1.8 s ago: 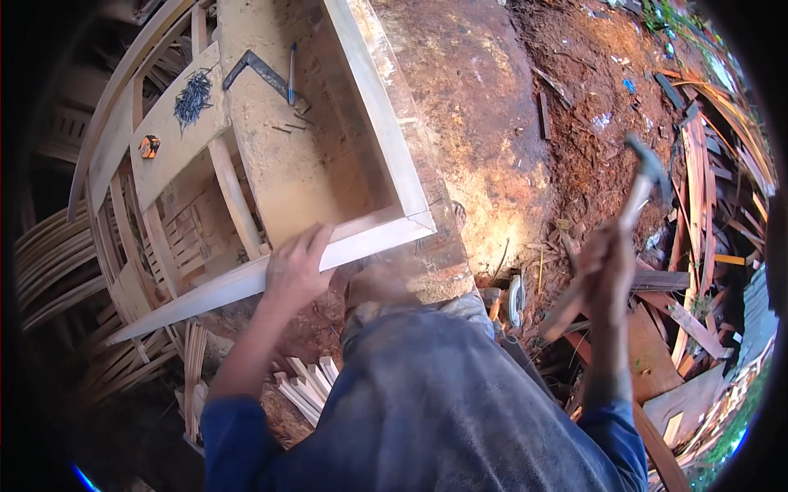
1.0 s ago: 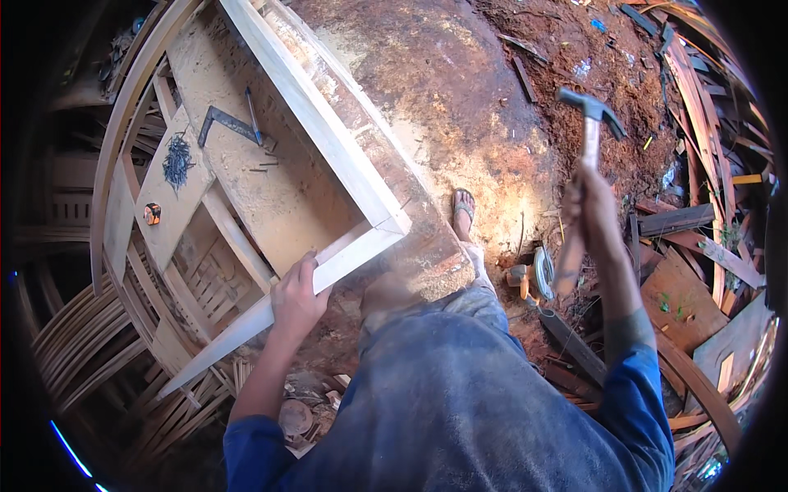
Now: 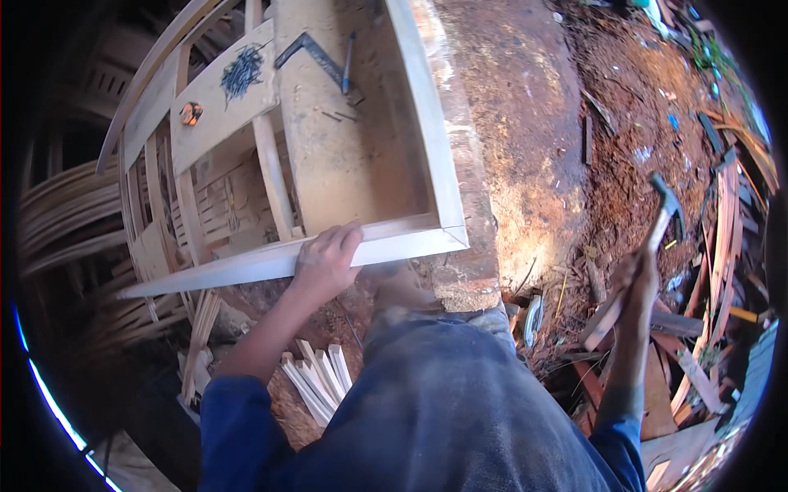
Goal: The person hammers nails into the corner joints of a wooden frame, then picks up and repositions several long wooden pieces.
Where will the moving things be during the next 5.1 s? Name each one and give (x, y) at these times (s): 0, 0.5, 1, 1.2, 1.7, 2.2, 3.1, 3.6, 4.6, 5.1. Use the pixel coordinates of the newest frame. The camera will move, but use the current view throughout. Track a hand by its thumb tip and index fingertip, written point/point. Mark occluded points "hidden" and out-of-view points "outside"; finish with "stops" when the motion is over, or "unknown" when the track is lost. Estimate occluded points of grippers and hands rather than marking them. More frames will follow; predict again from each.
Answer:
claw hammer with wooden handle: (644, 256) (575, 322) (421, 370) (387, 309) (355, 354) (360, 279) (386, 315) (384, 366) (376, 275) (373, 361)
left hand: (358, 257)/(357, 233) (368, 268)/(361, 238) (453, 125)/(458, 122) (487, 148)/(473, 137) (478, 134)/(462, 123) (479, 148)/(463, 133) (474, 121)/(455, 113) (478, 127)/(463, 117) (477, 121)/(459, 109) (473, 118)/(456, 107)
right hand: (648, 246)/(635, 255) (581, 312)/(563, 323) (436, 370)/(418, 359) (399, 308)/(383, 299) (386, 352)/(369, 340) (387, 322)/(367, 318) (411, 321)/(392, 303) (406, 374)/(393, 364) (396, 294)/(384, 285) (396, 351)/(381, 340)

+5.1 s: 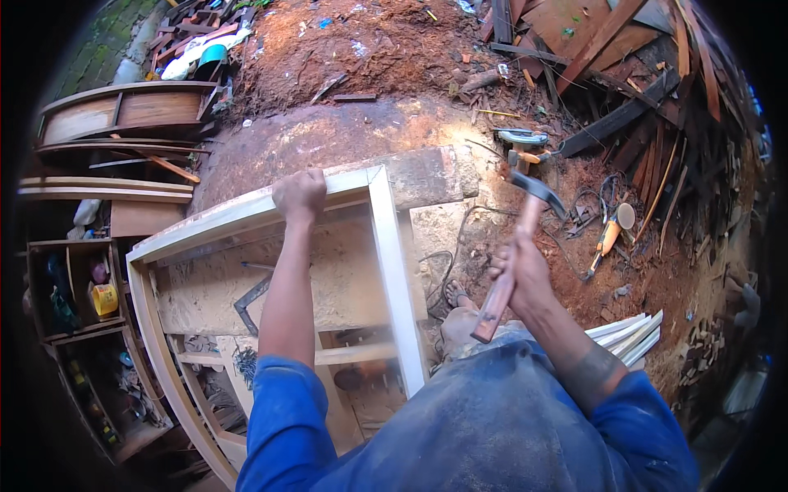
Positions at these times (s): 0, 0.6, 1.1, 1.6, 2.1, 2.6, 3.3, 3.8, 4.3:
claw hammer with wooden handle: (515, 250) (415, 254) (441, 219) (507, 222) (442, 227) (451, 139) (371, 41) (403, 98) (406, 107)
left hand: (312, 170)/(306, 186) (313, 167)/(308, 183) (302, 170)/(299, 186) (297, 173)/(294, 189) (296, 177)/(292, 194) (384, 221)/(350, 227) (389, 236)/(360, 242) (384, 226)/(358, 237) (259, 221)/(253, 249)
right hand: (501, 226)/(492, 241) (477, 223)/(468, 241) (433, 198)/(430, 215) (489, 197)/(480, 211) (429, 218)/(434, 233) (455, 149)/(469, 154) (364, 45)/(373, 53) (401, 107)/(412, 116) (413, 116)/(426, 123)

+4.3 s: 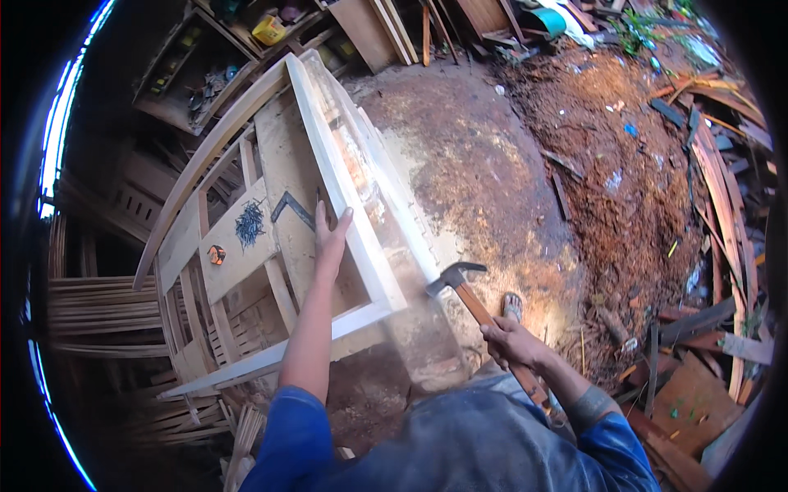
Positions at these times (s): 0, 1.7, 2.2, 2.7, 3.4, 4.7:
claw hammer with wooden handle: (486, 322) (286, 244) (294, 242) stops
left hand: (338, 210)/(324, 205) (380, 437)/(376, 431) (399, 421)/(398, 419) (443, 424)/(443, 424) (390, 459)/(391, 455) (281, 475)/(284, 474)
right hand: (484, 328)/(484, 338) (309, 256)/(315, 241) (324, 329)/(314, 315) (348, 351)/(341, 332) (265, 418)/(258, 409) (231, 432)/(232, 426)

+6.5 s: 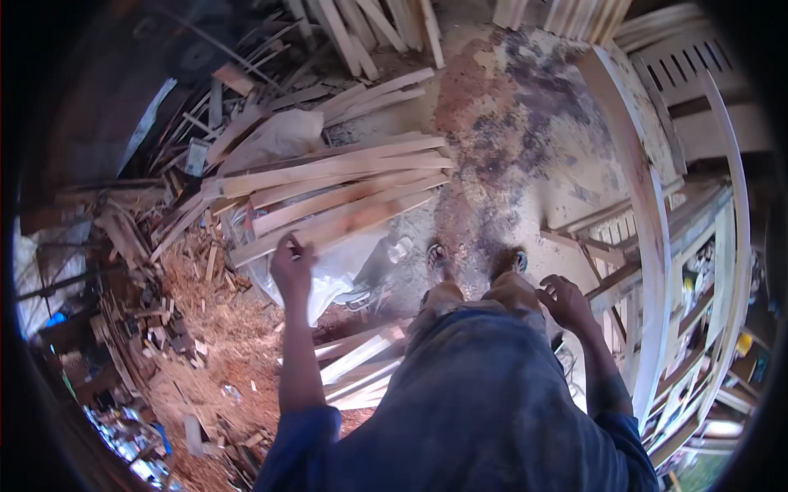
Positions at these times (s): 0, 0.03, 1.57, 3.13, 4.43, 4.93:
long reddish-brown wooden slat: (342, 226) (342, 226) (562, 442) (640, 479) (683, 408) (686, 374)
long light-brown wooden slat: (339, 207) (339, 207) (556, 447) outside (648, 471) (644, 472)
left hand: (305, 243)/(297, 235) (327, 247)/(315, 232) (559, 456)/(570, 436) (623, 464)/(636, 454) (630, 454)/(644, 437) (622, 446)/(632, 434)
right hand: (539, 294)/(544, 287) (541, 297)/(546, 290) (562, 448)/(561, 436) outside (645, 457)/(643, 461) (640, 458)/(638, 464)

